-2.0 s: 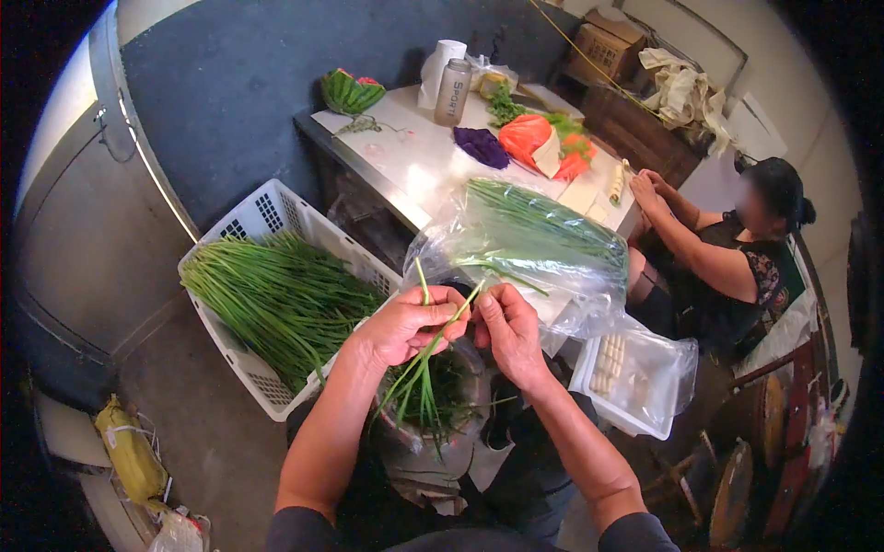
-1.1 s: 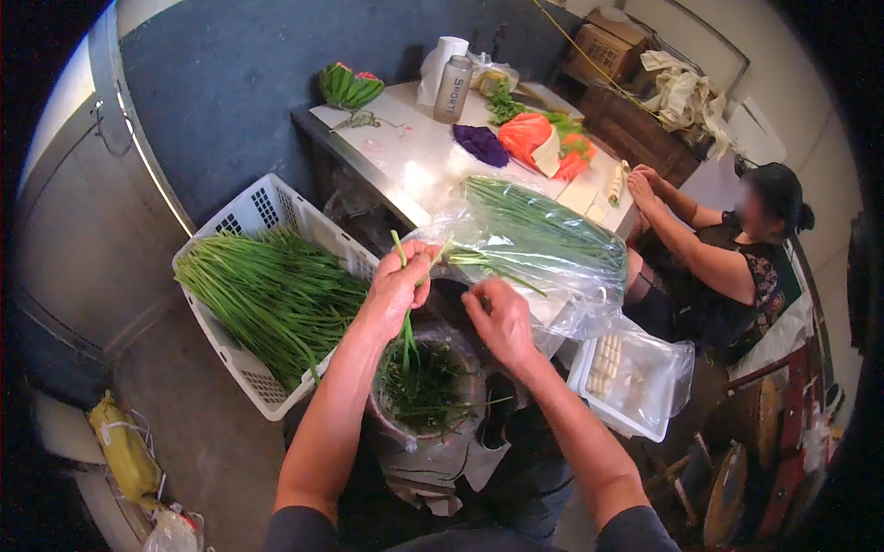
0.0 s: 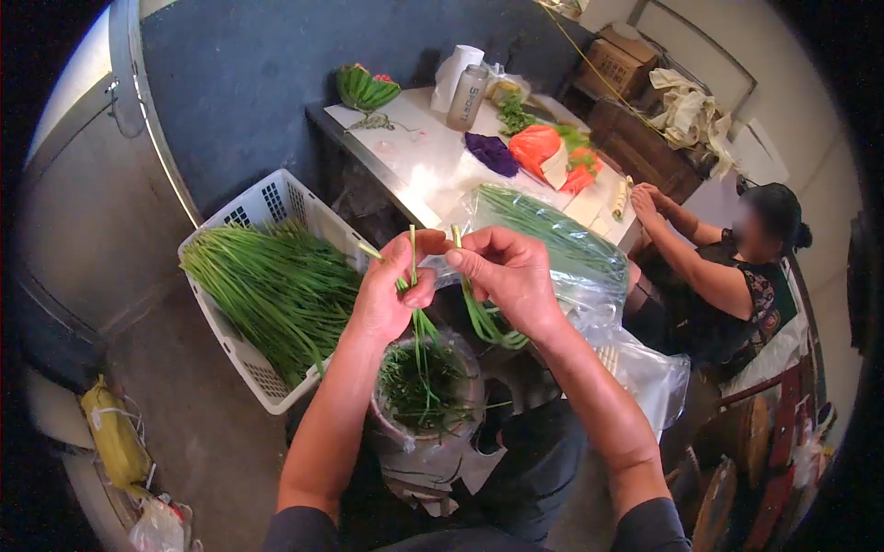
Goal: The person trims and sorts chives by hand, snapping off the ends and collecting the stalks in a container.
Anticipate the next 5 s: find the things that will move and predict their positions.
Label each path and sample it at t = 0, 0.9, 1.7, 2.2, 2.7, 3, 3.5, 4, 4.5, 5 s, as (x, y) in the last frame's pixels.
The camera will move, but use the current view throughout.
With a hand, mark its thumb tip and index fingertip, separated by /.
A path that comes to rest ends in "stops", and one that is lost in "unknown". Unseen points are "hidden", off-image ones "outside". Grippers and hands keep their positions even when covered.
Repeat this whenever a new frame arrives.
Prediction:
bunch of green chives: (416, 306) (413, 323) (422, 330) (423, 338) (427, 344) (427, 345) (427, 345) (429, 346) (429, 350) (432, 353)
single chive stalk: (477, 306) (430, 318) (442, 330) (446, 337) (446, 339) (448, 342) stops
left hand: (407, 242)/(436, 240) (440, 296)/(430, 294) (454, 305)/(456, 308) (467, 312)/(464, 319) (469, 311)/(465, 322) (468, 318)/(463, 332) (467, 317)/(466, 332) (470, 319)/(465, 335) (469, 325)/(464, 341) (471, 335)/(465, 346)
right hand: (453, 258)/(460, 260) (455, 280)/(460, 282) (474, 320)/(469, 320) (479, 295)/(471, 305) (487, 291)/(473, 301) (480, 298)/(468, 309) (491, 299)/(482, 312) (479, 307)/(474, 315) (478, 310)/(488, 325) (487, 322)/(484, 333)

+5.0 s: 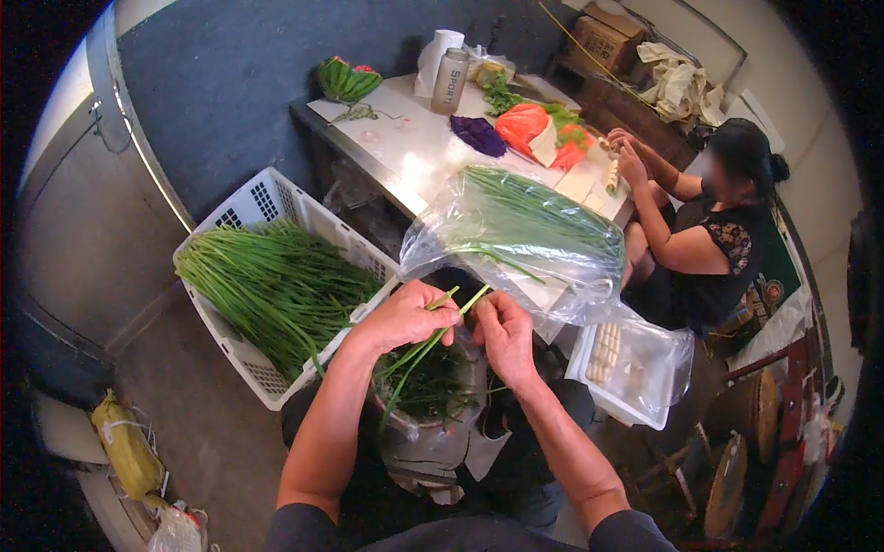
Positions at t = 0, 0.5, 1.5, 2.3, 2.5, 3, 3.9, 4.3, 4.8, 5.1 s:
bunch of green chives: (423, 339) (422, 336) (427, 338) (416, 309) (409, 285) (402, 285) (411, 299) (394, 297) (413, 316) (413, 320)
single chive stalk: hidden hidden hidden hidden hidden hidden (450, 282) (406, 286) (441, 305) (437, 311)
left hand: (461, 318)/(456, 330) (462, 317)/(457, 324) (465, 316)/(464, 325) (442, 256)/(449, 257) (436, 229)/(443, 217) (432, 228)/(441, 223) (442, 263)/(446, 260) (403, 252)/(407, 252) (450, 288)/(445, 285) (449, 300)/(447, 295)
right hand: (479, 304)/(476, 316) (476, 299)/(469, 300) (486, 301)/(481, 311) (469, 332)/(476, 333) (476, 295)/(479, 290) (472, 251)/(472, 245) (460, 220)/(453, 225) (457, 233)/(444, 244) (468, 241)/(481, 264) (501, 233)/(506, 257)

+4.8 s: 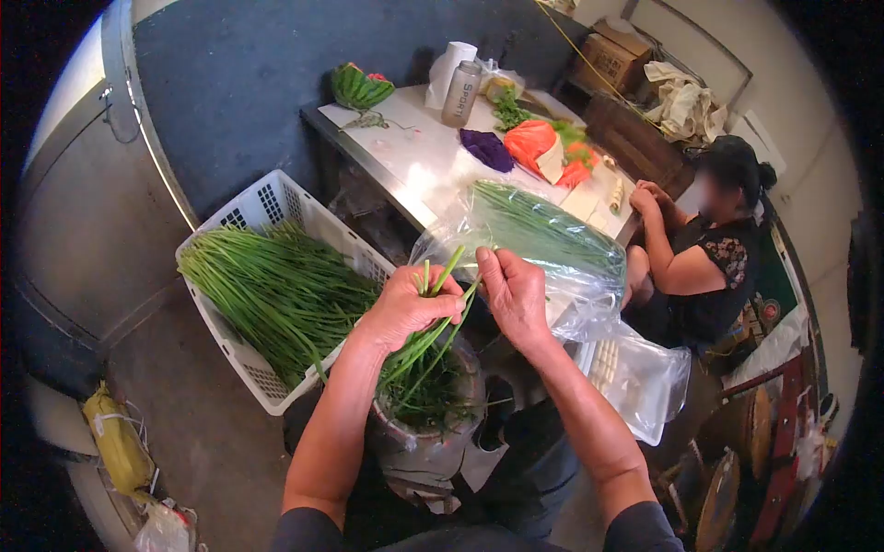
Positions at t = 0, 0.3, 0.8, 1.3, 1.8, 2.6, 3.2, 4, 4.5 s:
bunch of green chives: (423, 327) (422, 331) (428, 340) (427, 342) (428, 306) (426, 320) (413, 313) (406, 324) (421, 330)
single chive stalk: (450, 317) (446, 323) (455, 335) (446, 337) hidden hidden hidden hidden hidden
single chive stalk: hidden hidden hidden hidden hidden (474, 307) (430, 316) (414, 310) (442, 317)
left hand: (461, 301)/(455, 298) (458, 312)/(456, 308) (471, 313)/(472, 317) (473, 313)/(470, 326) (428, 251)/(438, 264) (460, 297)/(460, 278) (423, 283)/(425, 274) (435, 290)/(432, 292) (449, 295)/(455, 304)
right hand: (479, 256)/(490, 279) (511, 249)/(514, 272) (499, 272)/(495, 275) (517, 263)/(503, 283) (478, 269)/(480, 264) (454, 270)/(460, 266) (436, 263)/(430, 260) (490, 275)/(489, 281) (474, 320)/(472, 320)

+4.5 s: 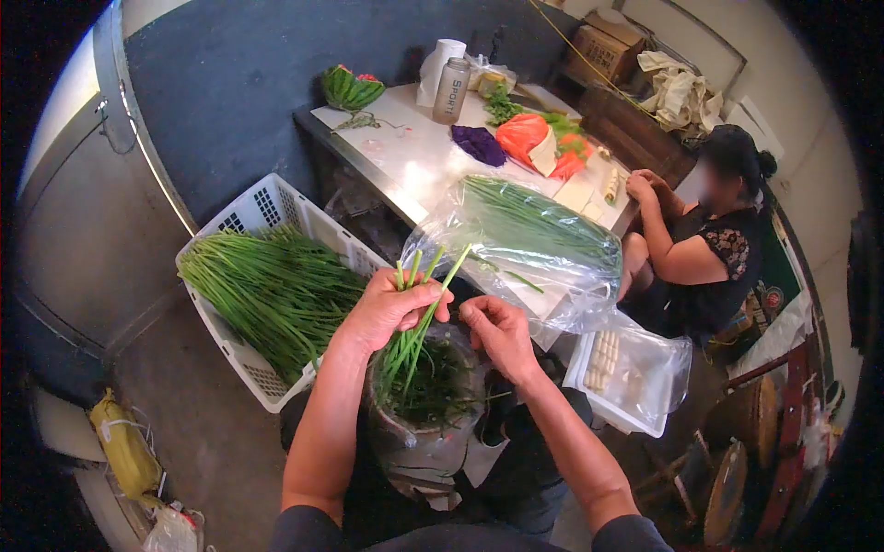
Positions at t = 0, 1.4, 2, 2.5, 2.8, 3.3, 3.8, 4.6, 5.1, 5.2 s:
bunch of green chives: (410, 324) (413, 338) (412, 338) (411, 326) (413, 317) (406, 295) (405, 298) (404, 307) (390, 315) (388, 315)
single chive stalk: (431, 310) (439, 329) (439, 329) (429, 318) hidden hidden hidden hidden hidden hidden
single chive stalk: hidden hidden hidden hidden hidden hidden hidden (453, 290) (417, 308) (414, 308)
left hand: (437, 289)/(443, 297) (453, 307)/(453, 319) (455, 310)/(451, 322) (440, 289)/(445, 303) (436, 268)/(443, 275) (413, 233)/(414, 215) (412, 236)/(420, 222) (430, 266)/(434, 258) (414, 282)/(422, 274) (414, 279)/(417, 275)
right hand: (465, 314)/(464, 313) (473, 288)/(460, 301) (474, 292)/(464, 302) (455, 329)/(457, 325) (445, 334)/(462, 336) (472, 250)/(475, 244) (472, 248)/(473, 244) (434, 256)/(429, 250) (424, 257)/(416, 250) (423, 251)/(416, 249)

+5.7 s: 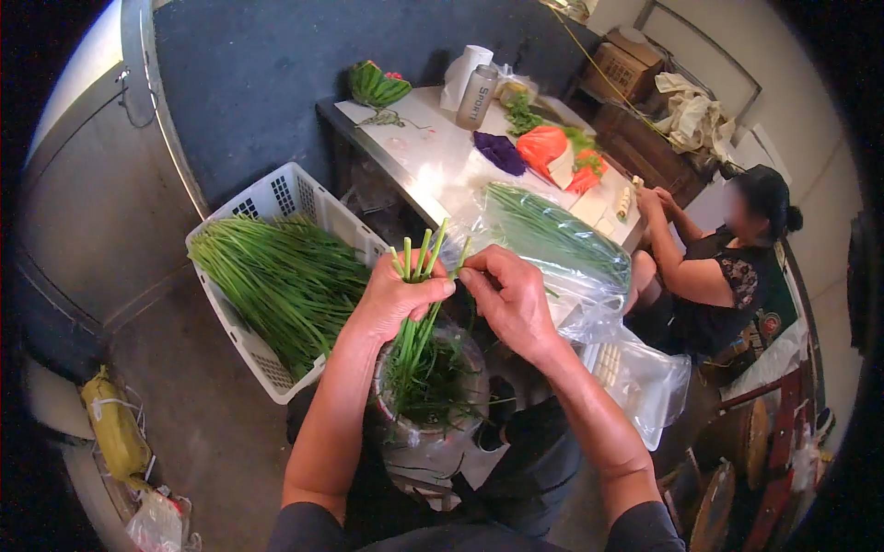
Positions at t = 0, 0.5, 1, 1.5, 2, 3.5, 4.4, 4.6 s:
bunch of green chives: (416, 317) (426, 325) (430, 331) (431, 332) (414, 318) (424, 303) (385, 287) (400, 294)
single chive stalk: (438, 306) (453, 314) (458, 323) (458, 325) (431, 314) hidden hidden hidden
single chive stalk: hidden hidden hidden hidden hidden (483, 307) (424, 288) (414, 289)
left hand: (450, 287)/(438, 286) (464, 293)/(461, 294) (472, 303)/(468, 297) (474, 303)/(475, 308) (445, 277)/(450, 284) (455, 263)/(455, 265) (395, 241)/(404, 253) (414, 252)/(417, 260)
right hand: (464, 276)/(471, 270) (503, 274)/(500, 272) (483, 280)/(478, 287) (492, 286)/(483, 298) (464, 355)/(474, 350) (468, 243)/(469, 249) (437, 308)/(436, 323) (444, 311)/(441, 315)

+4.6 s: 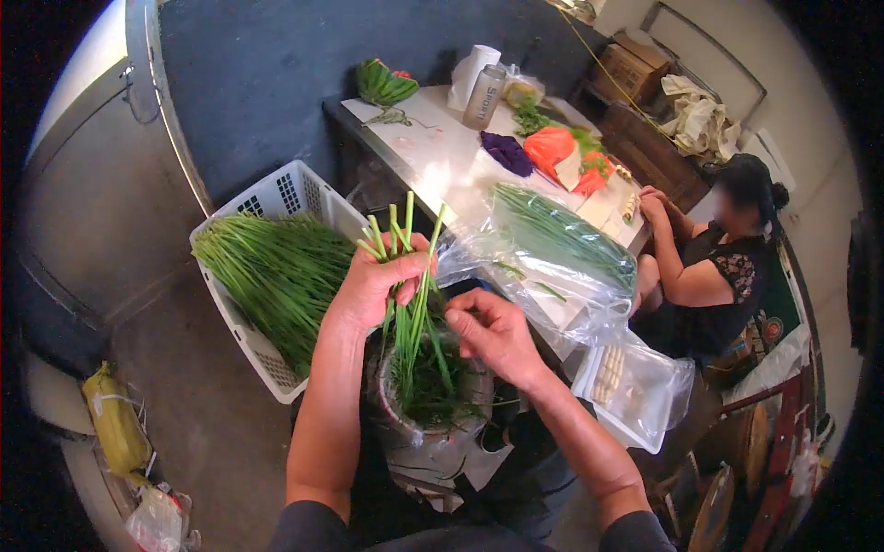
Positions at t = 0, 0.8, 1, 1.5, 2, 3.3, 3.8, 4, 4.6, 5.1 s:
bunch of green chives: (409, 295) (429, 326) (428, 327) (429, 327) (432, 326) (434, 325) (382, 286) (381, 284) (430, 299) (429, 276)
single chive stalk: (423, 290) (457, 319) (457, 317) (456, 320) (457, 324) hidden hidden hidden hidden hidden
left hand: (423, 253)/(426, 261) (470, 296)/(462, 298) (469, 295)/(462, 296) (473, 299)/(464, 298) (472, 306)/(464, 304) (467, 296)/(463, 309) (379, 258)/(394, 268) (374, 249)/(390, 260) (479, 261)/(478, 253) (471, 226)/(467, 218)
right hand: (452, 313)/(449, 317) (485, 275)/(478, 291) (491, 278)/(481, 290) (480, 292)/(479, 301) (535, 271)/(524, 279) (492, 313)/(488, 320) (468, 382)/(471, 360) (465, 376)/(468, 356) (506, 287)/(511, 298) (503, 238)/(502, 229)

